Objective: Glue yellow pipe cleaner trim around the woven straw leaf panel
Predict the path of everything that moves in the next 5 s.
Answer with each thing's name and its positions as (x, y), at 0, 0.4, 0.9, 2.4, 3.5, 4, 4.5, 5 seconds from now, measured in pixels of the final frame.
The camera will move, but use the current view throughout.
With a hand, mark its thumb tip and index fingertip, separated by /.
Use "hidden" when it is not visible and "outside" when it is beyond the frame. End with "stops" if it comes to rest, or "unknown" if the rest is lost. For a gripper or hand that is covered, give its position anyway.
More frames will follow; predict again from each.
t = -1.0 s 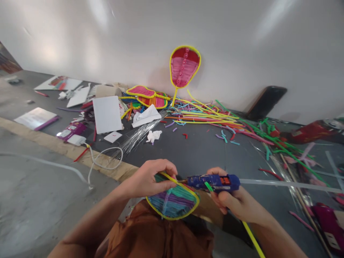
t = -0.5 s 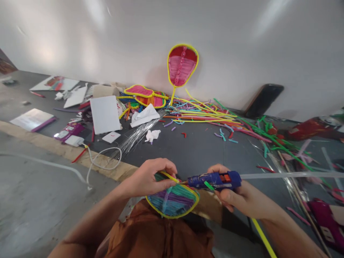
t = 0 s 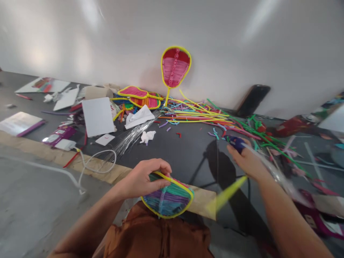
yellow pipe cleaner: (232, 189) (232, 167) (228, 164) (214, 184) (210, 184) stops
left hand: (167, 181)/(168, 176) (165, 179)/(165, 178) (165, 186)/(164, 180) (170, 180)/(171, 181) stops
right hand: (226, 146)/(230, 142) (237, 142)/(236, 140) (211, 160)/(203, 159) (185, 184)/(178, 185) (182, 186)/(177, 185) (182, 184)/(178, 182) stops

